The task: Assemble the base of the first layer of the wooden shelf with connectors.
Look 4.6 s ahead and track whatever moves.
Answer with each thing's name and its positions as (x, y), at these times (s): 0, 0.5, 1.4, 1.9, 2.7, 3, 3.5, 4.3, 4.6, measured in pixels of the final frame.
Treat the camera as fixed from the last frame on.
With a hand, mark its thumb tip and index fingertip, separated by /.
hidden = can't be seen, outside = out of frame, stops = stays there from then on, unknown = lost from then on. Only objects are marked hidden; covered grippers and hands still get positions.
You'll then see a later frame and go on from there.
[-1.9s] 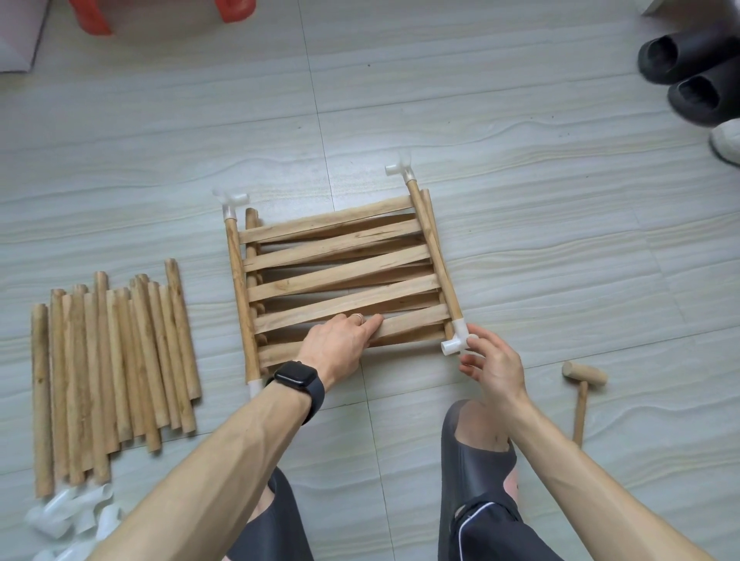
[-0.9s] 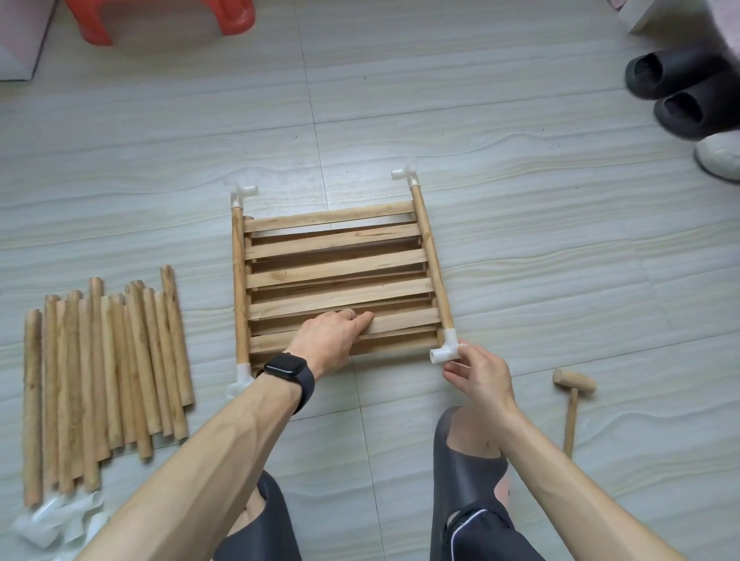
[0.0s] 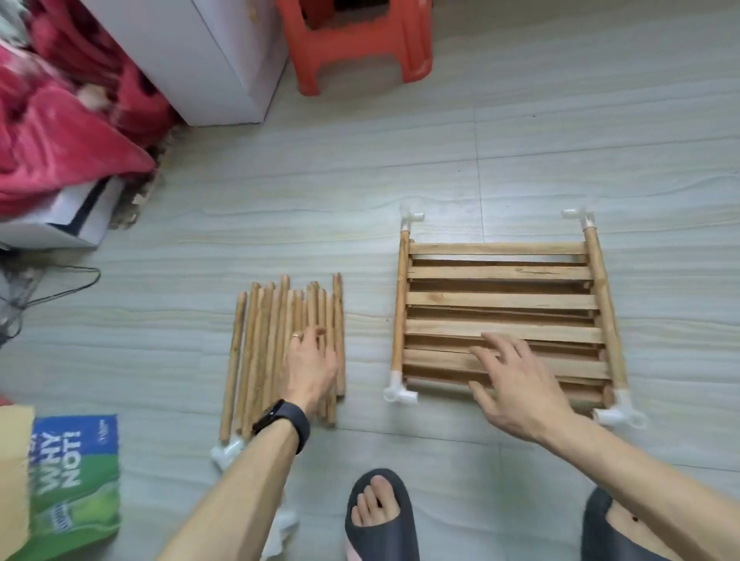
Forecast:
slatted wooden panel with white corner connectors: (502, 302) (502, 302) (502, 302) (502, 302) (497, 301) (496, 301) (490, 299) (483, 293) (490, 290)
wooden rod: (232, 367) (231, 351) (416, 341) (534, 400) (536, 410) (534, 408) (507, 413) (486, 405) (491, 400)
left hand: (327, 345)/(324, 329) (248, 374)/(238, 369) (367, 362)/(360, 352) (401, 380)/(387, 364) (388, 377)/(385, 365) (387, 376)/(384, 366) (406, 371)/(392, 341) (475, 406)/(463, 399) (477, 396)/(468, 394)
right hand: (469, 381)/(471, 346) (457, 405)/(440, 347) (442, 372)/(447, 364) (541, 386)/(530, 399) (541, 397)/(527, 407) (527, 385)/(517, 403) (482, 423)/(482, 420) (605, 395)/(577, 406) (626, 387)/(603, 400)

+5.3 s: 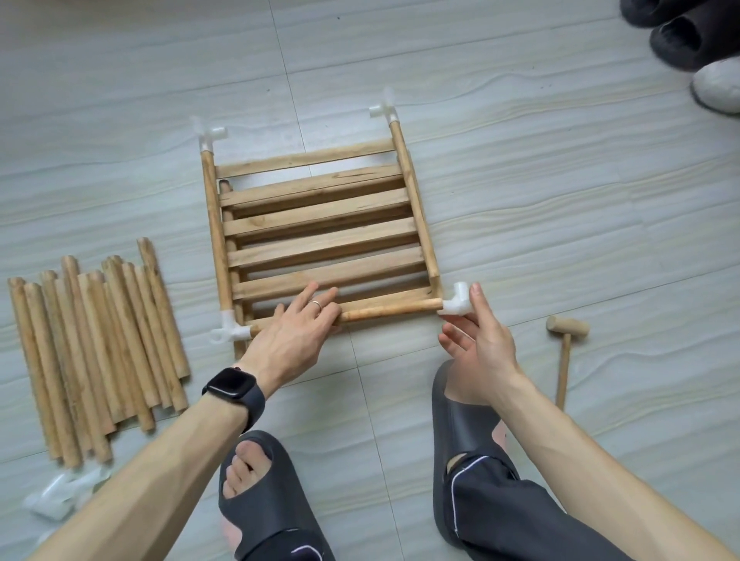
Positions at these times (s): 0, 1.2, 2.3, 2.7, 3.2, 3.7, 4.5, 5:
slatted wooden panel with white corner connectors: (317, 214) (314, 220) (324, 229) (329, 230) (341, 235) (346, 232) (337, 228) (335, 209)
wooden rod: (347, 315) (319, 326) (318, 342) (340, 347) (353, 352) (361, 342) (357, 328) (350, 307)
white plastic corner connector: (458, 302) (415, 319) (430, 332) (444, 333) (452, 344) (463, 326) (462, 296) (463, 285)
white plastic corner connector: (208, 135) (220, 131) (240, 143) (237, 150) (250, 160) (250, 158) (223, 157) (216, 124)
left hand: (332, 322)/(331, 316) (387, 285)/(384, 279) (394, 294)/(418, 273) (408, 291)/(426, 263) (416, 298)/(432, 274) (388, 344)/(370, 268) (311, 340)/(300, 305) (304, 315)/(292, 288)
right hand: (469, 286)/(450, 303) (427, 304)/(416, 332) (401, 318)/(416, 330) (429, 310)/(423, 317) (465, 280)/(444, 308) (478, 269)/(435, 302) (405, 316)/(394, 284) (399, 300)/(391, 270)

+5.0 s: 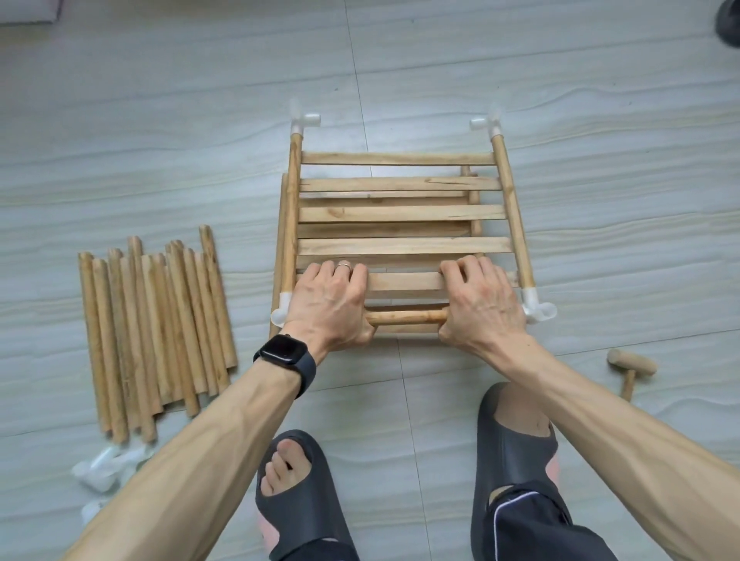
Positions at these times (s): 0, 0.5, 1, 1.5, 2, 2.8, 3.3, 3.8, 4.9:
slatted wooden panel with white corner connectors: (402, 214) (352, 113) (357, 209) (398, 271) (356, 236) (387, 260) stops
wooden rod: (405, 316) (425, 249) (488, 217) (460, 161) (331, 123) (362, 164) (368, 154) stops
wooden rod: (95, 342) (95, 342) (95, 342) (95, 342) (95, 342) (95, 342) (83, 334) (97, 340) (460, 348)
white plastic corner connector: (535, 308) (548, 169) (499, 53) (356, 81) (445, 101) (454, 148) (271, 183) stops
white plastic corner connector: (302, 120) outside (224, 334) (417, 472) (498, 344) (513, 340) (518, 331) stops
left hand: (359, 319)/(349, 290) (366, 279)/(341, 230) (428, 246)/(417, 247) (281, 167)/(275, 218) (218, 231)/(251, 269) (276, 274)/(278, 276) (122, 347)/(91, 341) (116, 375)/(103, 380) (319, 391)/(311, 390)
right hand: (458, 314)/(453, 283) (430, 180)/(447, 204) (425, 167)/(485, 144) (394, 199)/(414, 139) (480, 243)/(468, 265) (490, 245)/(503, 231) (317, 320)/(301, 274) (339, 326)/(322, 286) (428, 346)/(419, 363)

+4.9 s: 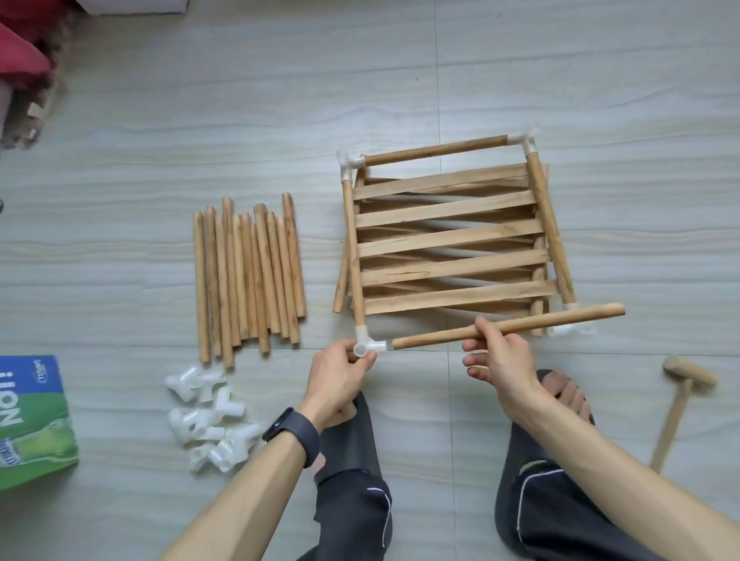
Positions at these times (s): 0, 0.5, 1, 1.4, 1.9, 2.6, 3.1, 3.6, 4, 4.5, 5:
slatted wooden panel with white corner connectors: (451, 237) (451, 235) (453, 233) (447, 230) (442, 231) (442, 200) (441, 203) (431, 207) (428, 208) (420, 209) (441, 205)
wooden rod: (509, 326) (497, 323) (484, 339) (474, 338) (462, 338) (462, 338) (428, 308) (422, 311) (410, 307) (407, 314) (430, 313)
white plastic corner connector: (572, 325) (572, 325) (572, 325) (572, 325) (561, 325) (584, 354) (570, 344) (536, 334) (514, 328) (500, 343) (542, 335)
left hand: (371, 348)/(363, 348) (368, 341)/(370, 336) (364, 330)/(357, 323) (396, 328)/(382, 270) (481, 283)/(496, 265) (470, 270)/(483, 248) (454, 311)/(461, 314) (453, 312)/(467, 311) (454, 313)/(463, 313) (456, 271)/(457, 257) (484, 268)/(485, 261)
right hand: (478, 320)/(466, 335) (467, 316)/(456, 332) (450, 329)/(436, 342) (457, 334)/(446, 354) (566, 292)/(546, 307) (582, 326)/(560, 334) (567, 314)/(557, 314) (538, 304)/(523, 307) (516, 303)/(507, 305) (509, 331)/(489, 331) (558, 316)/(525, 313)

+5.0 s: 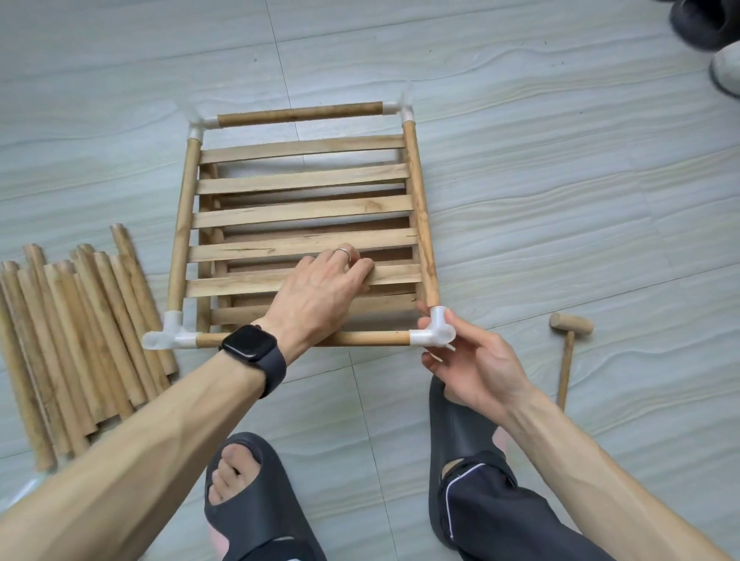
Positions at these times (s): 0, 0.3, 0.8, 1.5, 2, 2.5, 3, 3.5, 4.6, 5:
slatted wooden panel with white corner connectors: (303, 211) (313, 213) (333, 220) (336, 220) (330, 225) (325, 197) (315, 213) (326, 205) (280, 182) (328, 244)
stack of slatted wooden panels: (310, 229) (310, 229) (310, 229) (310, 229) (310, 229) (310, 229) (310, 229) (310, 229) (576, 200) (557, 196)
wooden rod: (301, 113) (304, 105) (338, 129) (332, 124) (307, 131) (308, 87) (287, 122) (301, 116) (259, 73) (309, 155)
wooden rod: (314, 339) (328, 344) (337, 344) (344, 343) (351, 339) (351, 323) (346, 316) (336, 309) (299, 293) (342, 344)
white plastic corner connector: (200, 124) (205, 127) (244, 140) (238, 144) (213, 155) (190, 68) (180, 133) (198, 128) (144, 82) (214, 165)
white plastic corner connector: (435, 332) (444, 334) (452, 344) (459, 337) (465, 310) (464, 308) (466, 287) (464, 280) (420, 263) (429, 277)
left hand: (362, 275)/(363, 265) (375, 281)/(373, 264) (385, 285)/(383, 275) (392, 286)/(389, 278) (336, 346)/(321, 279) (303, 322)/(312, 256) (301, 321)/(302, 283) (264, 315)/(262, 284) (206, 299)/(216, 267) (265, 340)/(277, 308)
right hand: (442, 313)/(415, 311) (447, 298)/(417, 310) (465, 277)/(456, 317) (466, 257)/(447, 281) (485, 244)/(465, 275) (395, 323)/(379, 259) (386, 308)/(374, 267) (391, 297)/(381, 265) (548, 261)/(523, 225) (380, 286)/(393, 253)

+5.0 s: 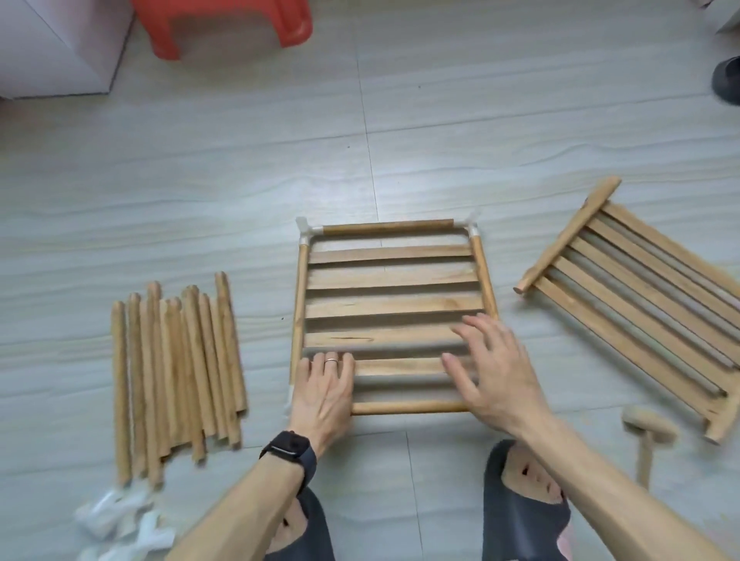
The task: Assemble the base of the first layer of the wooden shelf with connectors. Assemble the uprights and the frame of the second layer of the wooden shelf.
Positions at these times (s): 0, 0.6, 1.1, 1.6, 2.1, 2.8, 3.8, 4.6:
slatted wooden panel with white corner connectors: (393, 307) (378, 303) (386, 330) stops
wooden rod: (387, 228) (356, 226) (356, 245) stops
wooden rod: (399, 407) (390, 400) (396, 432) stops
wooden rod: hidden hidden hidden hidden hidden (311, 311) (257, 235) (256, 224)
white plastic corner connector: (308, 231) (275, 244) (279, 257) stops
white plastic corner connector: (493, 353) (501, 371) (493, 415) stops
left hand: (328, 392)/(341, 362) (332, 402)/(333, 373) (339, 289)/(324, 250) (333, 274)/(320, 233) (218, 347)/(181, 329) (289, 339)/(281, 328) (288, 366)/(301, 326) (293, 369)/(303, 329)
right hand: (444, 355)/(458, 324) (430, 389)/(417, 360) (401, 291)/(409, 254) (405, 267)/(412, 224) (343, 438)/(331, 372) (285, 305)/(320, 294) (243, 204)/(270, 215) (249, 198)/(269, 207)

